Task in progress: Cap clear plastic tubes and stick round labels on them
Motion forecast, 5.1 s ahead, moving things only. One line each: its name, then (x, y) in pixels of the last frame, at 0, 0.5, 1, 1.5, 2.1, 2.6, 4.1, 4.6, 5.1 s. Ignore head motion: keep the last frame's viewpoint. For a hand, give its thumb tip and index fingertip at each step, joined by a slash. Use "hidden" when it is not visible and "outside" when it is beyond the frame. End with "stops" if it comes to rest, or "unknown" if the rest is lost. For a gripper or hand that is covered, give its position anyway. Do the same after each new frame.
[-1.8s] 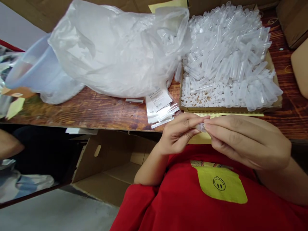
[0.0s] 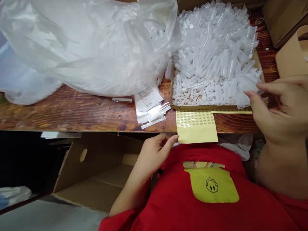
yellow sheet of round labels: (197, 127) (194, 129) (199, 128) (206, 126) (206, 125) (207, 125) (201, 127) (201, 124) (197, 119)
large translucent plastic bag: (94, 44) (94, 44) (94, 44) (94, 44) (94, 44) (94, 44) (93, 35) (91, 35) hidden
left hand: (178, 135)/(175, 144) (193, 135)/(190, 135) (203, 140)/(200, 140) (213, 141)/(203, 145) (216, 142)/(206, 145) (214, 141)/(207, 144) (165, 64)/(164, 40) (152, 47)/(145, 42) unknown
right hand: (250, 96)/(255, 85) (202, 134)/(199, 133) (207, 137)/(203, 136) (213, 140)/(214, 145) (215, 136)/(214, 141) (214, 138)/(212, 142) (210, 126)/(206, 129) (210, 126)/(205, 128) (210, 122)/(205, 125)

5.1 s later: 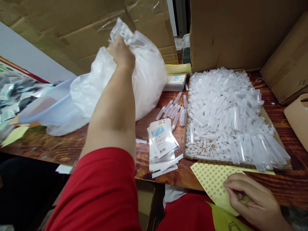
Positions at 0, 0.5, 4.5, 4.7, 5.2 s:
yellow sheet of round labels: (218, 184) (216, 183) (222, 191) (224, 194) (248, 223)
bunch of clear plastic tubes: (172, 112) (172, 112) (174, 118) (175, 134) (223, 223)
right hand: (231, 186)/(226, 191) (231, 186)/(227, 190) (235, 191)/(233, 196) (235, 193)/(235, 199) (261, 220)/outside

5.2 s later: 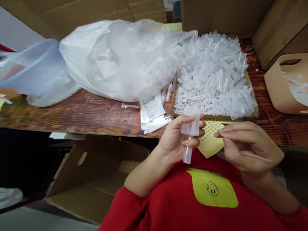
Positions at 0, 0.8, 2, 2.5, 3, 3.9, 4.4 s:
yellow sheet of round labels: (212, 137) (212, 137) (212, 137) (212, 137) (212, 137) (200, 133) (202, 133)
bunch of clear plastic tubes: (190, 132) (199, 136) (198, 135) (192, 132) (186, 132) (176, 146) (183, 143)
clear plastic tube: (196, 122) (211, 121) (207, 121) (210, 119) (206, 112) hidden hidden
clear plastic tube: hidden hidden hidden (199, 126) (192, 124) (186, 153) (194, 146)
left hand: (194, 118)/(201, 116) (204, 116)/(218, 112) (201, 116)/(212, 116) (196, 118)/(206, 115) (186, 116)/(198, 114) (190, 146)/(193, 158) (197, 140)/(204, 144)
right hand: (220, 137)/(221, 137) (215, 135)/(215, 136) (215, 133)/(209, 135) (220, 125)/(218, 121) (210, 115)/(209, 113) (205, 142)/(203, 141) (206, 143)/(203, 142)

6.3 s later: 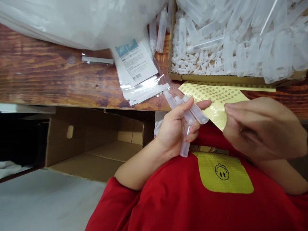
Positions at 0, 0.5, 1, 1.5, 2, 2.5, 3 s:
yellow sheet of round labels: (215, 103) (218, 101) (220, 101) (221, 100) (219, 108) (219, 107) (215, 105)
clear plastic tube: (197, 112) (197, 108) (196, 108) (194, 107) (235, 106) (210, 39) (210, 39)
left hand: (193, 95)/(212, 104) (193, 91)/(214, 101) (192, 90)/(214, 99) (189, 93)/(211, 95) (190, 94)/(211, 104) (198, 104)/(212, 109) (212, 107)/(217, 110)

